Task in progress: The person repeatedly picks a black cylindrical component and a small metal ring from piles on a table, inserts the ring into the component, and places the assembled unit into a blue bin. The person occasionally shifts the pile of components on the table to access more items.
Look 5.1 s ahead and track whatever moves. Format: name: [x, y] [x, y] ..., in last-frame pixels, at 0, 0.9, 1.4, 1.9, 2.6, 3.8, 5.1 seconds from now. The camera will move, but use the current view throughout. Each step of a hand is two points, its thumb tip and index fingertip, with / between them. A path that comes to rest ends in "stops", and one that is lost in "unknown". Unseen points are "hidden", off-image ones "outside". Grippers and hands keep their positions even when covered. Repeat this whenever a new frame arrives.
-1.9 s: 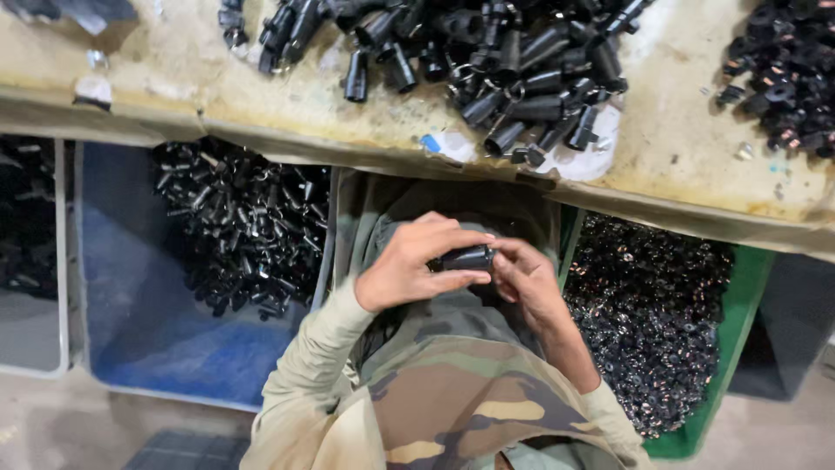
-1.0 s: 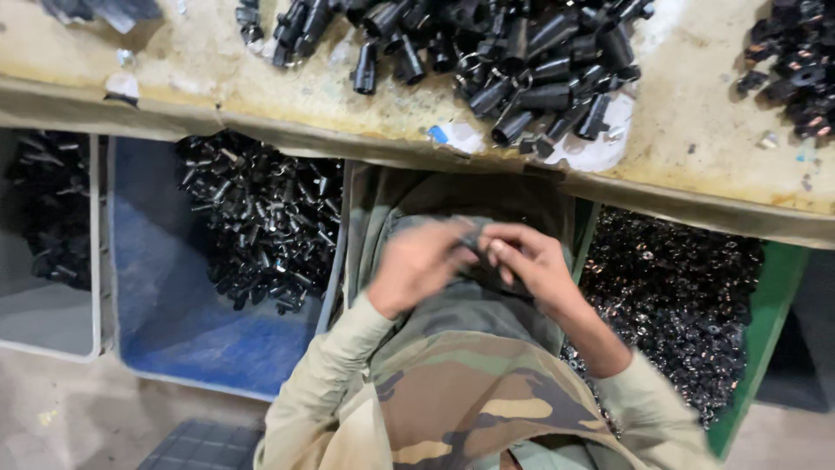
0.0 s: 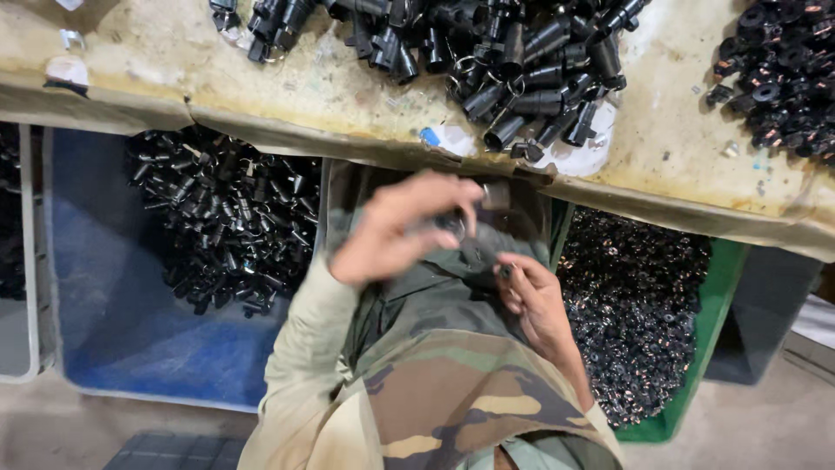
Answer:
black cylindrical component: [475, 202] [466, 257] hidden hidden hidden hidden hidden
black cylindrical component: [385, 50] [385, 50] [382, 45] [471, 246] [474, 251] [447, 256] hidden
handful of small ring inserts: [505, 272] [483, 262] [490, 254] [499, 261] [494, 251] hidden hidden
left hand: [451, 224]/[462, 179] [459, 268]/[464, 235] [399, 64]/[356, 33] [479, 247]/[476, 203] [469, 272]/[487, 220] [448, 271]/[460, 231] outside
right hand: [512, 270]/[502, 253] [491, 254]/[484, 246] [503, 256]/[485, 246] [493, 269]/[494, 248] [495, 255]/[501, 245] [552, 231]/[591, 210] [605, 260]/[601, 232]

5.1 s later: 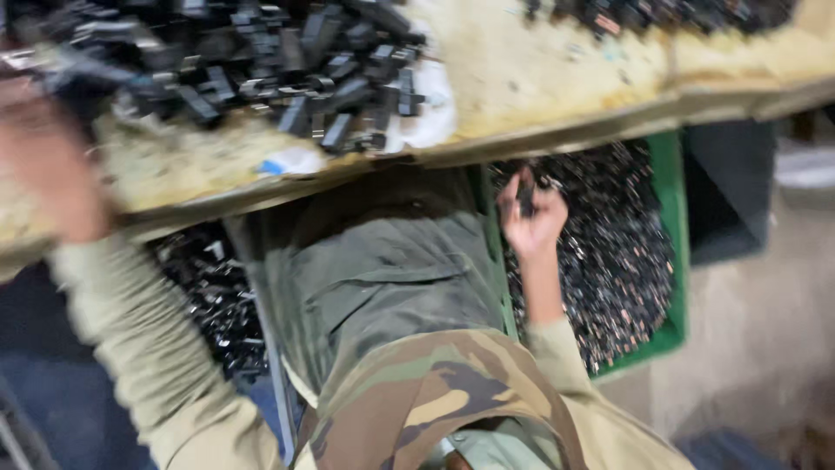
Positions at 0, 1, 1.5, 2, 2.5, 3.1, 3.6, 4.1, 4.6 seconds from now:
black cylindrical component: hidden [388, 254] [380, 269] hidden hidden hidden hidden hidden hidden
black cylindrical component: hidden hidden hidden hidden [92, 117] [372, 264] [362, 261] hidden hidden
black cylindrical component: hidden hidden hidden hidden hidden [84, 112] [84, 112] [84, 112] [89, 95]
handful of small ring inserts: [527, 198] [432, 240] [415, 254] [413, 264] [427, 265] [443, 251] [402, 248] [427, 234] [421, 253]
left hand: [61, 89]/[16, 60] [390, 269]/[377, 217] [387, 291]/[373, 241] [208, 212]/[166, 208] [135, 138]/[83, 119] [397, 290]/[391, 237] [370, 277]/[347, 228] [221, 267]/[195, 262] [122, 116]/[68, 87]
right hand: [538, 195]/[524, 170] [418, 242]/[416, 231] [396, 266]/[393, 259] [406, 250]/[395, 245] [430, 271]/[409, 259] [425, 264]/[422, 251] [380, 251]/[379, 241] [428, 226]/[412, 205] [433, 229]/[409, 231]

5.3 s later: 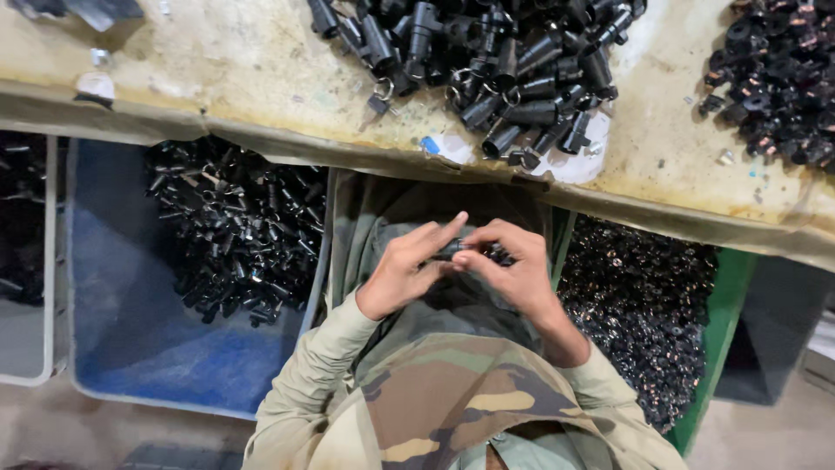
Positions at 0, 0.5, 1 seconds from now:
black cylindrical component: [450, 248] [447, 266] hidden
handful of small ring inserts: [494, 253] [488, 268] [493, 273]
left hand: [452, 268]/[462, 213] [454, 279]/[459, 236] [332, 29]/[294, 27]
right hand: [469, 255]/[477, 241] [464, 262]/[461, 249] [496, 249]/[482, 239]

